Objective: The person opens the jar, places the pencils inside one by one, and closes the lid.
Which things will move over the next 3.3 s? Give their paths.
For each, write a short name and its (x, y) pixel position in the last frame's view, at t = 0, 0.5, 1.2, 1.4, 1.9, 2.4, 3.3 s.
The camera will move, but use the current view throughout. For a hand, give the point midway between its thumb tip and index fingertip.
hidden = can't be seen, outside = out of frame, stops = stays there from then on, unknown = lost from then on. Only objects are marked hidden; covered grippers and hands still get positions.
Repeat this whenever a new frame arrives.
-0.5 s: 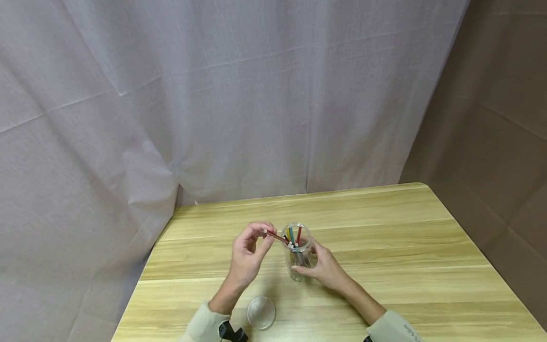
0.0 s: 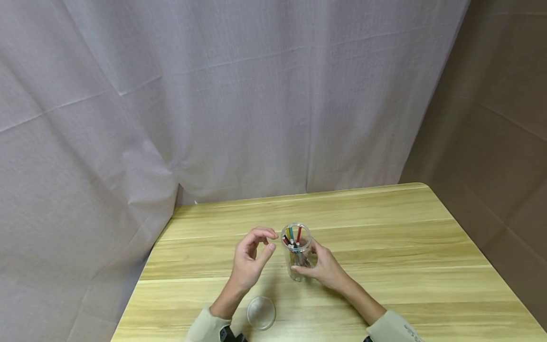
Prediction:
clear round jar lid: (262, 313) (262, 313) (262, 313) (262, 313) (260, 313) (253, 280) (284, 238)
left hand: (282, 239) (275, 243) (276, 273) (279, 293) (276, 313) (269, 278) (298, 236)

